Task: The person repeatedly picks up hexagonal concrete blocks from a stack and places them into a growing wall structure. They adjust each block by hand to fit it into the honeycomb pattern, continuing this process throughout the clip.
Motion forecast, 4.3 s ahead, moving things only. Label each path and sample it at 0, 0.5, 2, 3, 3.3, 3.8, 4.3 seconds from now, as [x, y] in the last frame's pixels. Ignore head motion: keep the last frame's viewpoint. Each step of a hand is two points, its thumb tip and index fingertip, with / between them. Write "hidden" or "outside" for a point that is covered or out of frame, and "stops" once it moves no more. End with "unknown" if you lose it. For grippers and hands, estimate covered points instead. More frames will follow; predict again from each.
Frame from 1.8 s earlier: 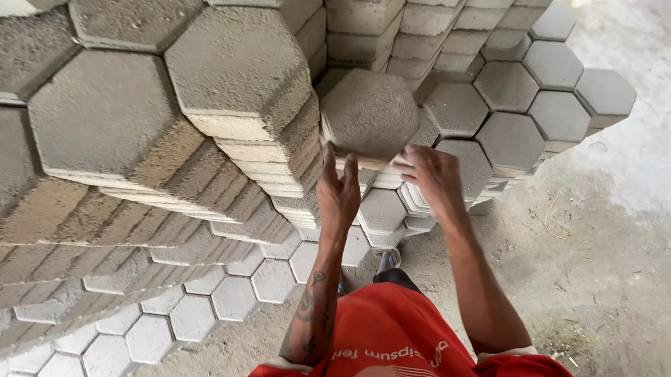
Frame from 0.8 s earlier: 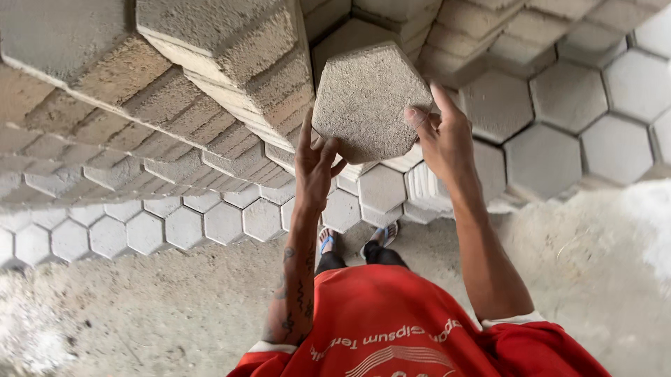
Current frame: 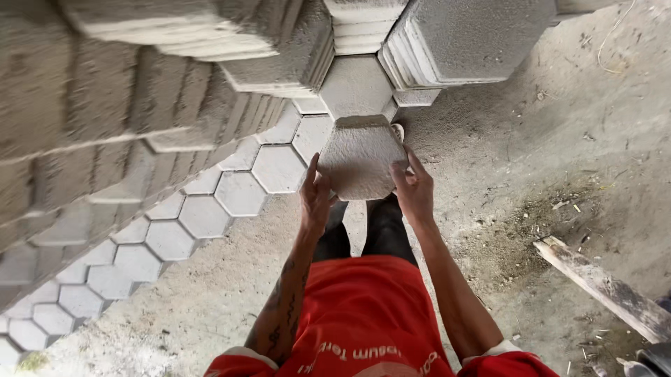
hexagonal concrete block: [362, 159] [358, 108] [345, 108] stops
hexagonal concrete block: hidden hidden hidden hidden hidden [317, 180] [361, 138]
left hand: [325, 176]/[316, 156] [334, 128]/[320, 107] [243, 171]/[252, 144] [155, 102]/[105, 79] [200, 123]/[151, 95] [285, 187]/[266, 164] [333, 139]/[320, 119]
right hand: [393, 168]/[403, 146] [384, 108]/[392, 94] outside outside outside [380, 171]/[393, 134] [385, 138]/[400, 123]

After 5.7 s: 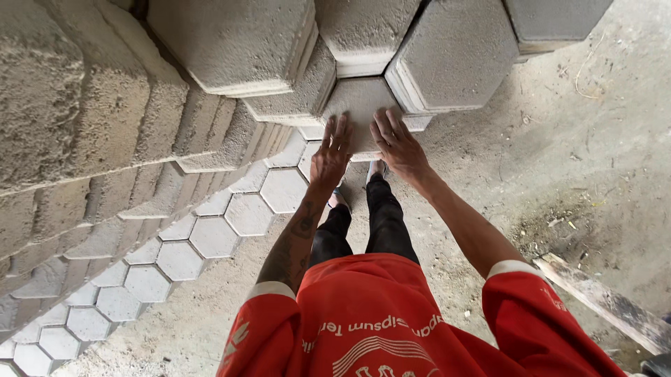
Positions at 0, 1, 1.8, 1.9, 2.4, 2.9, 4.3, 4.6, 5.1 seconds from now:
hexagonal concrete block: [360, 110] [351, 138] [351, 138] [351, 138] [351, 138] [351, 138] hidden hidden hidden
hexagonal concrete block: [233, 37] [233, 37] [258, 64] [266, 76] [366, 181] [372, 151] [371, 129] [359, 115] [359, 115]
left hand: [349, 153]/[352, 126] [238, 123]/[227, 100] [258, 131]/[230, 120] [255, 138]/[235, 122] [326, 185]/[323, 165] [347, 142]/[329, 129] [359, 159]/[357, 129] [339, 164]/[329, 142] [263, 124]/[252, 110]
right hand: [380, 152]/[371, 125] outside/[290, 14] outside [292, 33]/outside [411, 169]/[416, 159] [400, 142]/[412, 135] [385, 156]/[384, 121] [384, 141]/[384, 122] [275, 8]/outside

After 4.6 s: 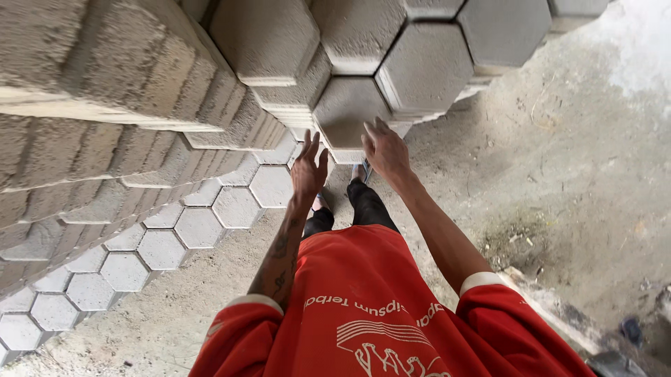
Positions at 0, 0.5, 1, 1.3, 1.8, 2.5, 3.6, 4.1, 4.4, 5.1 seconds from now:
hexagonal concrete block: [264, 37] [264, 37] [282, 62] [284, 64] [354, 132] [355, 126] [356, 102] [353, 97] [364, 87] [364, 87]
left hand: [326, 152]/[319, 133] [270, 103]/[259, 96] [282, 105]/[288, 111] [295, 99]/[268, 96] [323, 134]/[306, 130] [347, 183]/[344, 143] [340, 151]/[338, 118] [349, 154]/[344, 118] [379, 152]/[376, 120] [419, 101]/[419, 80]
right hand: [364, 136]/[365, 120] [287, 18]/[303, 6] [319, 23]/outside [282, 15]/outside [381, 125]/[394, 110] [363, 175]/[374, 147] [371, 150]/[399, 118] [375, 153]/[393, 125] [418, 146]/[421, 130] [441, 110]/[447, 80]

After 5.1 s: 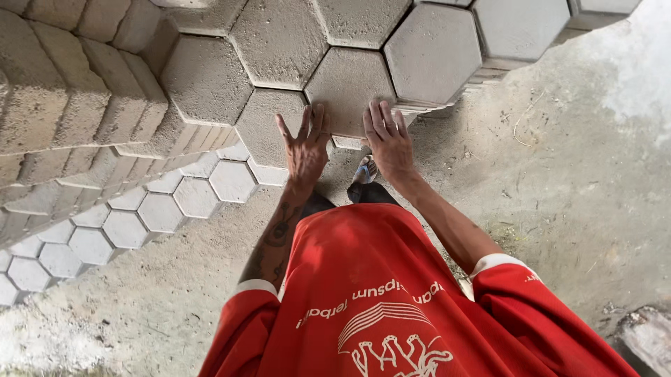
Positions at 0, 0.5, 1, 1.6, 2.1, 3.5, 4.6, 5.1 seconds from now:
left hand: [331, 130]/[329, 111] [334, 136]/[330, 112] [386, 126]/[396, 97] [417, 89]/[429, 68] [431, 103]/[431, 66] [543, 50]/[548, 3] [538, 70]/[531, 62] [433, 207]/[425, 201]
right hand: [361, 138]/[363, 112] [360, 135]/[365, 110] [437, 114]/[457, 82] [470, 74]/[460, 64] [466, 80]/[456, 66] [597, 20]/[578, 5] [588, 84]/[584, 57] [459, 157]/[447, 147]

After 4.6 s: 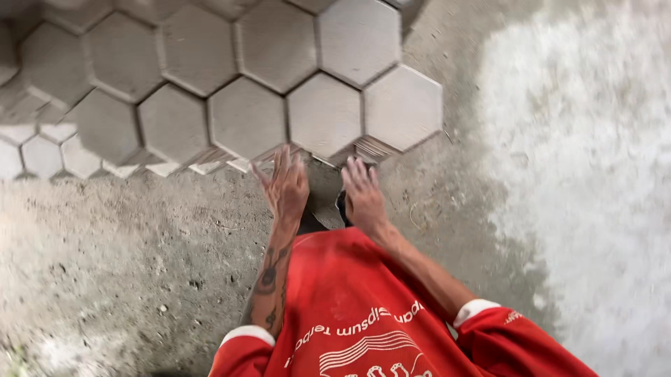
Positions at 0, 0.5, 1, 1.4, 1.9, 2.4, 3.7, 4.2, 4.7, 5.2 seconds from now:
hexagonal concrete block: hidden hidden hidden outside outside outside outside outside [114, 173] [106, 151]
left hand: [302, 165]/[299, 157] [194, 242]/[199, 235] [94, 258]/[104, 247] outside outside outside outside outside [97, 177]/[101, 159] [93, 157]/[85, 141]
right hand: [348, 193]/[342, 169] [240, 209]/[245, 197] [114, 248]/[120, 242] outside/[16, 193] outside outside outside outside/[6, 196] [111, 183]/[135, 181] [107, 160]/[125, 152]

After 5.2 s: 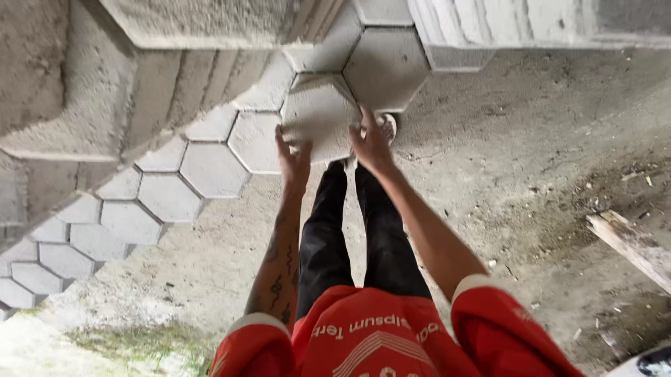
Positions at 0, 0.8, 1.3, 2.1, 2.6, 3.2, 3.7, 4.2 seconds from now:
hexagonal concrete block: [320, 120] [317, 119] [318, 123] [373, 65] [370, 43] [367, 50] stops
left hand: [311, 139]/[277, 122] [322, 146]/[295, 119] [301, 141]/[276, 134] [350, 95]/[342, 83] [345, 73]/[340, 81] [306, 105]/[294, 95] unknown
right hand: [348, 129]/[358, 103] [368, 80]/[362, 88] [339, 132]/[355, 106] [402, 89]/[400, 87] [408, 70]/[399, 80] [406, 114]/[404, 109] [392, 267]/[374, 204] unknown

